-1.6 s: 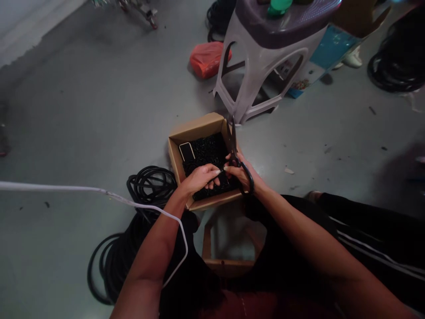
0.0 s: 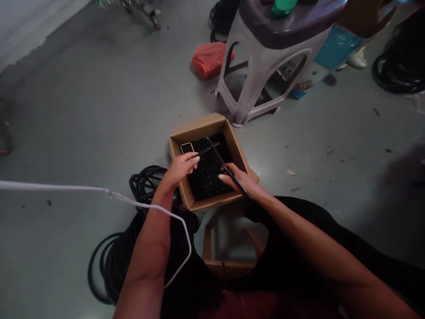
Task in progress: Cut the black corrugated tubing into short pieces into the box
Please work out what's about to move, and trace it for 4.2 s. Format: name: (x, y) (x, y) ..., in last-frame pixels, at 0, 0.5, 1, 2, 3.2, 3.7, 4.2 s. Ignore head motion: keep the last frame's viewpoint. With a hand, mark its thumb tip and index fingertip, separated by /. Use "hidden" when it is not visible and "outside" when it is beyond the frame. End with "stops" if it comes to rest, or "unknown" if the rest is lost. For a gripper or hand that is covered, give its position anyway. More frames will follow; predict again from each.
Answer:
black scissors: (226, 167) (226, 168) (222, 172) (223, 174) (229, 176) (236, 164) (246, 158)
black corrugated tubing: (203, 152) (206, 157) (202, 161) (204, 162) (209, 169) (215, 168) (220, 170)
left hand: (201, 158)/(202, 157) (205, 163)/(207, 163) (207, 163)/(208, 167) (207, 165)/(209, 162) (211, 170)/(207, 179) (218, 174)/(219, 167) (219, 176)/(218, 172)
right hand: (219, 177)/(222, 170) (219, 178)/(222, 170) (218, 180)/(222, 177) (218, 182)/(221, 180) (223, 180)/(228, 182) (226, 173)/(229, 167) (233, 163)/(237, 157)

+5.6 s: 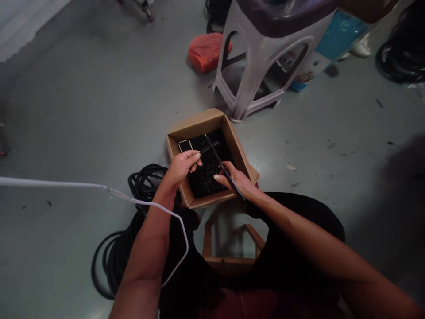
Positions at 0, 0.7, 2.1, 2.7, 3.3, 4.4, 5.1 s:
black scissors: (223, 167) (219, 174) outside outside (236, 254) (241, 241) hidden
black corrugated tubing: (203, 152) (196, 161) outside outside (214, 247) (222, 232) (224, 227)
left hand: (202, 153)/(202, 154) (197, 164)/(197, 163) outside/(185, 305) outside/(239, 303) (216, 259)/(214, 238) (224, 239)/(223, 224) (225, 237)/(223, 225)
right hand: (215, 176)/(218, 166) (217, 182)/(218, 181) outside outside (232, 275)/(232, 253) (239, 252)/(237, 243) unknown

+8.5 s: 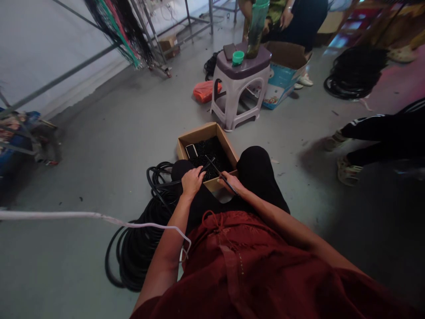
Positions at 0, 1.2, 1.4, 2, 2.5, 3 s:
black scissors: (220, 175) (218, 176) (218, 177) (219, 178) (219, 174) (224, 161)

